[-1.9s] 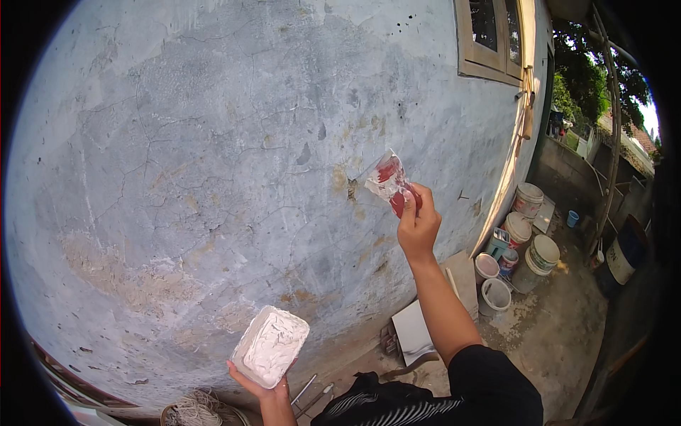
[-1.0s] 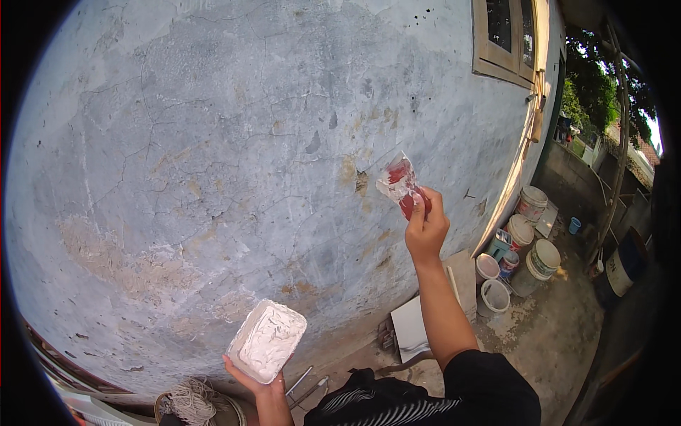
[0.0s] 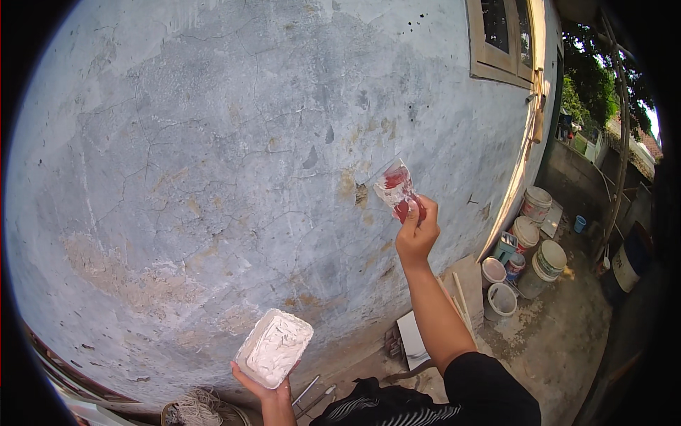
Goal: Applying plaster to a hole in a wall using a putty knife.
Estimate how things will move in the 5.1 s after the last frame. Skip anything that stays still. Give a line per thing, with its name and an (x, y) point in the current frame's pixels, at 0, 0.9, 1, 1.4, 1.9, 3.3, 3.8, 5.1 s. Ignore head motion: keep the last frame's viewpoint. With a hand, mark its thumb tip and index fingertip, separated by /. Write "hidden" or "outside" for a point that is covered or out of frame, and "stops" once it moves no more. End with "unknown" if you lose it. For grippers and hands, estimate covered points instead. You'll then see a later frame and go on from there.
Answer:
red putty knife: (399, 191) (412, 185) (399, 187) (397, 188) (409, 191) (404, 183) (408, 182) (391, 185)

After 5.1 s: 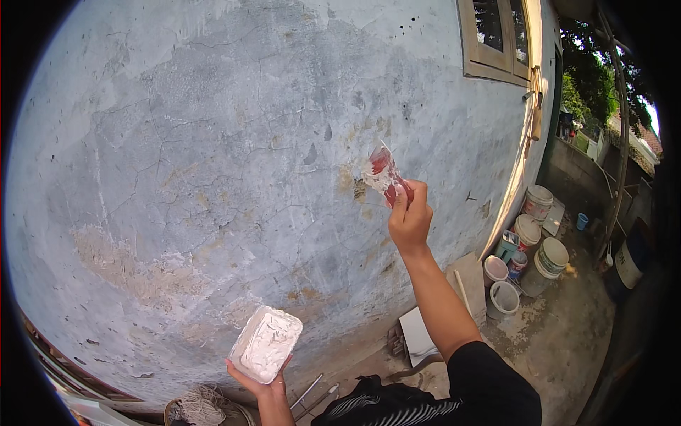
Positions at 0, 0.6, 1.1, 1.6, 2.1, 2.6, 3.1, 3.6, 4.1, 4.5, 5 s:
red putty knife: (386, 176) (382, 171) (386, 178) (387, 177) (384, 175) (386, 183) (382, 172) (382, 172) (379, 170) (372, 177) (371, 183)
rectangular tub of white plaster: (266, 344) (264, 344) (264, 350) (263, 345) (277, 340) (289, 346) (311, 351) (303, 350) (299, 344) stops
left hand: (225, 359)/(244, 336) (223, 362)/(243, 340) (222, 365)/(240, 343) (224, 364)/(241, 340) (237, 361)/(254, 335) (249, 371)/(263, 343) (272, 378)/(283, 347) (265, 379)/(276, 346) (259, 372)/(272, 341) stops

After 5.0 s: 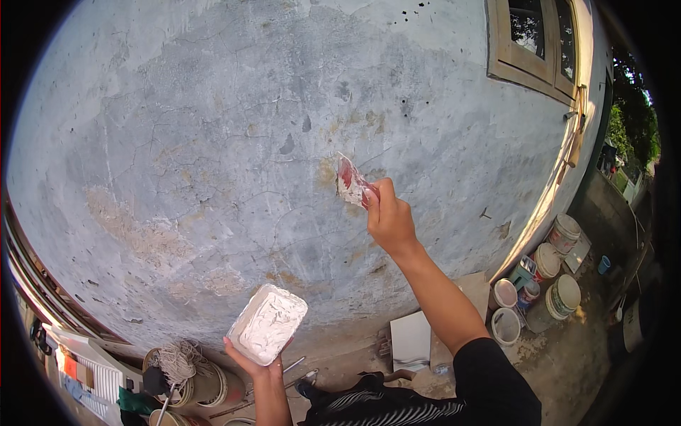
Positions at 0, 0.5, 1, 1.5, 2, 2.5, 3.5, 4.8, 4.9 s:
red putty knife: (354, 184) (352, 184) (343, 205) (363, 185) (358, 190) (351, 190) (347, 190) (354, 180) (351, 180)
right hand: (370, 193)/(374, 190) (368, 193)/(372, 190) (361, 207)/(362, 204) (379, 195)/(383, 192) (377, 200)/(380, 199) (368, 202)/(374, 201) (367, 210)/(367, 204) (367, 198)/(368, 193) (371, 199)/(373, 194)

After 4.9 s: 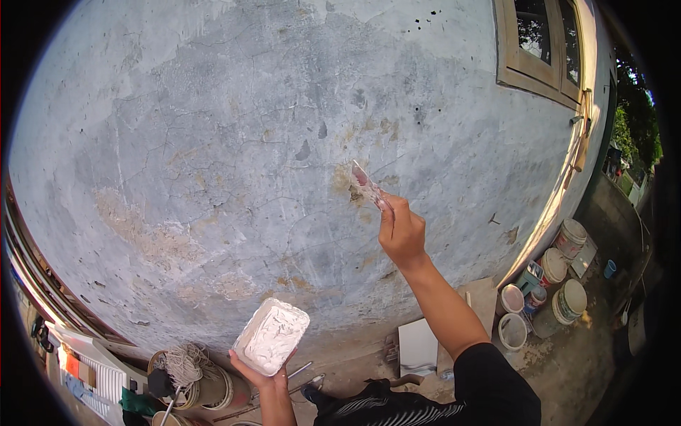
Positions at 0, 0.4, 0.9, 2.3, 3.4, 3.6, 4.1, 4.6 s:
red putty knife: (366, 185) (364, 182) (371, 180) (369, 177) (369, 179) (370, 181) (370, 178) (379, 182)

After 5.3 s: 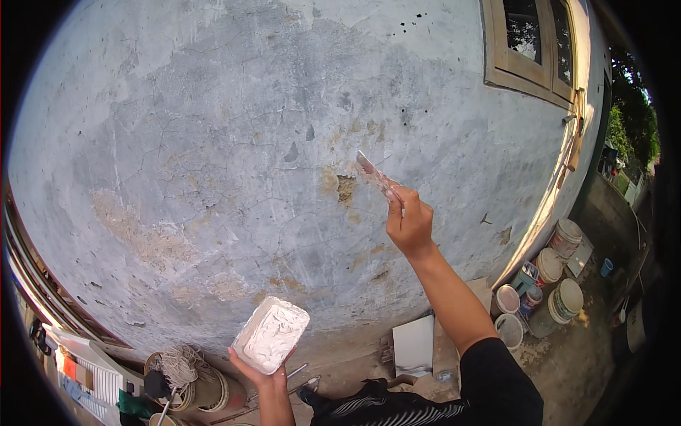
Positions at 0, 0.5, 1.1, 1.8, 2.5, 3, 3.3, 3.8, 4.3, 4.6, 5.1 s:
red putty knife: (376, 177) (367, 175) (368, 181) (380, 173) (376, 170) (370, 179) (350, 179) (359, 176) (371, 172) stops
right hand: (387, 191)/(387, 186) (387, 191)/(387, 185) (382, 196)/(382, 189) (394, 188)/(396, 183) (391, 187)/(392, 180) (378, 194)/(380, 189) (373, 195)/(373, 189) (378, 194)/(378, 188) (386, 190)/(387, 184) (380, 190)/(380, 184) (378, 191)/(380, 186)

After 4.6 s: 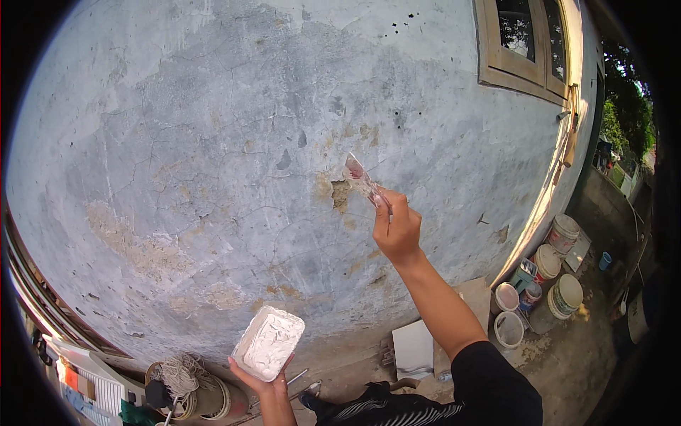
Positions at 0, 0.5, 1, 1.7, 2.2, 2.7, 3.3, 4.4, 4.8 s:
red putty knife: (362, 179) (361, 181) (356, 182) (363, 188) (368, 198) (354, 206) (360, 203) (371, 189) (374, 186)
rectangular tub of white plaster: (268, 344) (267, 343) (268, 340) (271, 342) (274, 346) (278, 346) (282, 342) (289, 337) (291, 339)
left hand: (227, 358)/(249, 334) (226, 357)/(247, 333) (228, 355)/(248, 333) (228, 357)/(250, 333) (232, 360)/(253, 337) (234, 360)/(256, 338) (236, 357)/(257, 333) (243, 348)/(266, 326) (244, 350)/(269, 327)
right hand: (375, 195)/(375, 190) (373, 197)/(374, 192) (374, 196)/(375, 192) (379, 202)/(381, 200) (380, 211)/(381, 209) (369, 218)/(371, 215) (373, 217)/(375, 215) (382, 199)/(387, 198) (386, 198)/(390, 197)

